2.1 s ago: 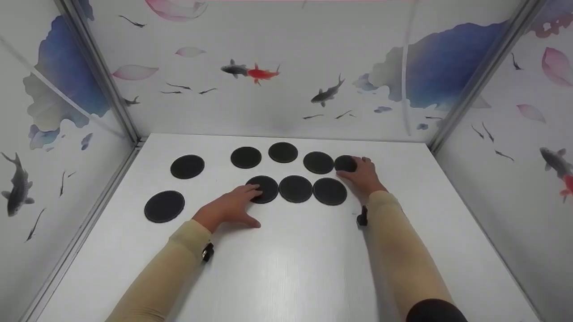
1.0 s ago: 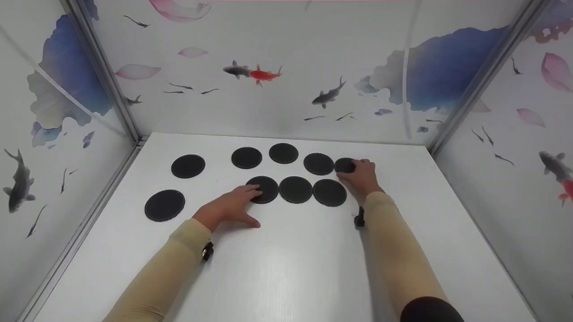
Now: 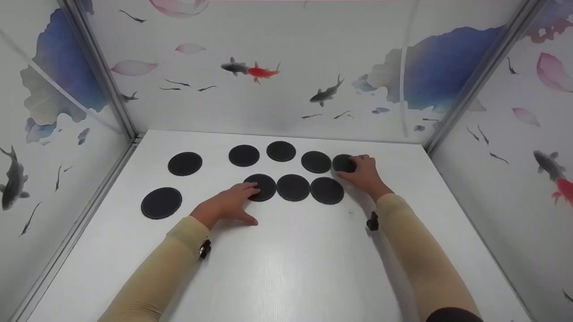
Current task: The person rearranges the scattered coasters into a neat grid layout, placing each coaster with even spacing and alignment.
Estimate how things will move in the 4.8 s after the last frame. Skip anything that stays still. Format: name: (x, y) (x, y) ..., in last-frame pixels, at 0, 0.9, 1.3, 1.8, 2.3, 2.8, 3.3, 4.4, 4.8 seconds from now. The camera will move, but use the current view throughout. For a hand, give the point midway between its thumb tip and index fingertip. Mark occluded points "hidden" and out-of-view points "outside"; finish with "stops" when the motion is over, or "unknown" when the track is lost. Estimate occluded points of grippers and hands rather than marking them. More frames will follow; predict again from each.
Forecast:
round black coaster: (346, 164) (337, 185) (335, 199) (332, 210) (331, 218) stops
right hand: (347, 168) (337, 189) (336, 203) (333, 213) (332, 222) stops

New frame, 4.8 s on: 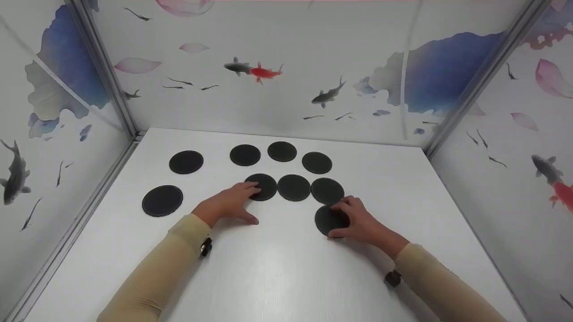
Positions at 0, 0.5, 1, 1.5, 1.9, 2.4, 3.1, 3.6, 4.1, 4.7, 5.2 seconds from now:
round black coaster: (162, 200) (162, 200) (162, 200) (162, 200) (162, 200) (162, 200) (164, 199) (164, 199) (165, 200) (169, 199) (184, 196)
left hand: (264, 206) (264, 206) (264, 206) (264, 206) (264, 203) (219, 186) (175, 201) (175, 202) (175, 201) (177, 201) (192, 199)
right hand: (333, 222) (331, 210) stops

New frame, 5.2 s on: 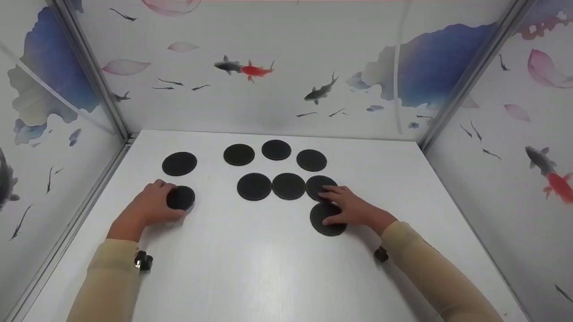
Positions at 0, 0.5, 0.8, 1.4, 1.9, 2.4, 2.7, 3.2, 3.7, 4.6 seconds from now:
round black coaster: (177, 199) (198, 200) (211, 200) (238, 201) (259, 205) (277, 207) (284, 211) (291, 213) stops
left hand: (185, 201) (205, 201) (218, 201) (245, 203) (266, 205) (283, 209) (290, 211) (298, 213) stops

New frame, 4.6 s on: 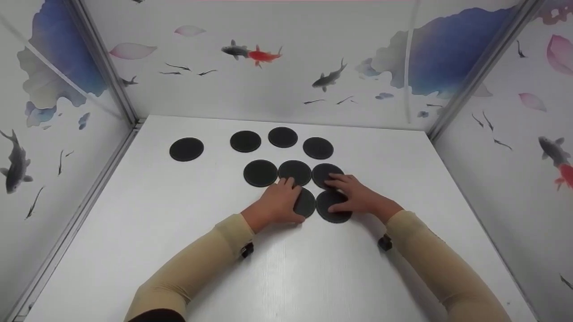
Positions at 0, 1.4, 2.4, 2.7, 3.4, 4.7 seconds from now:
left hand: (306, 204) (306, 201) (216, 148) (202, 145) (196, 149) (199, 154)

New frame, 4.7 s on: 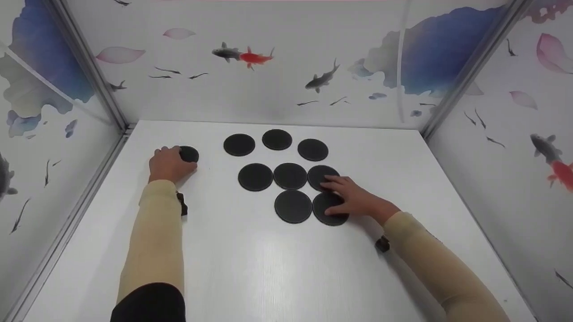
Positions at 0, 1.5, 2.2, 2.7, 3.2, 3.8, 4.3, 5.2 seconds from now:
round black coaster: (184, 156) (221, 166) (242, 180) (248, 189) (254, 201) (256, 205) stops
left hand: (192, 159) (227, 169) (248, 184) (256, 193) (262, 202) (264, 208) stops

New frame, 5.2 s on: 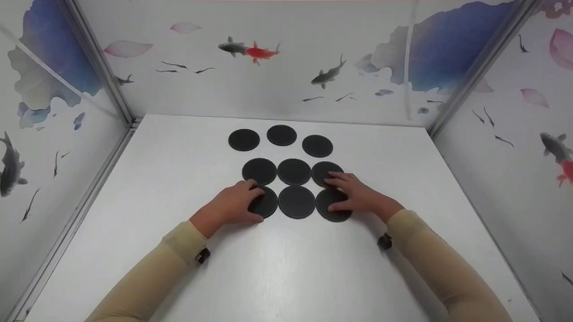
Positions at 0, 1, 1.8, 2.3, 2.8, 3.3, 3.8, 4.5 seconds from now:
left hand: (268, 206) (266, 193) (247, 140) (249, 140) (251, 144) (250, 147) (247, 149) (243, 151)

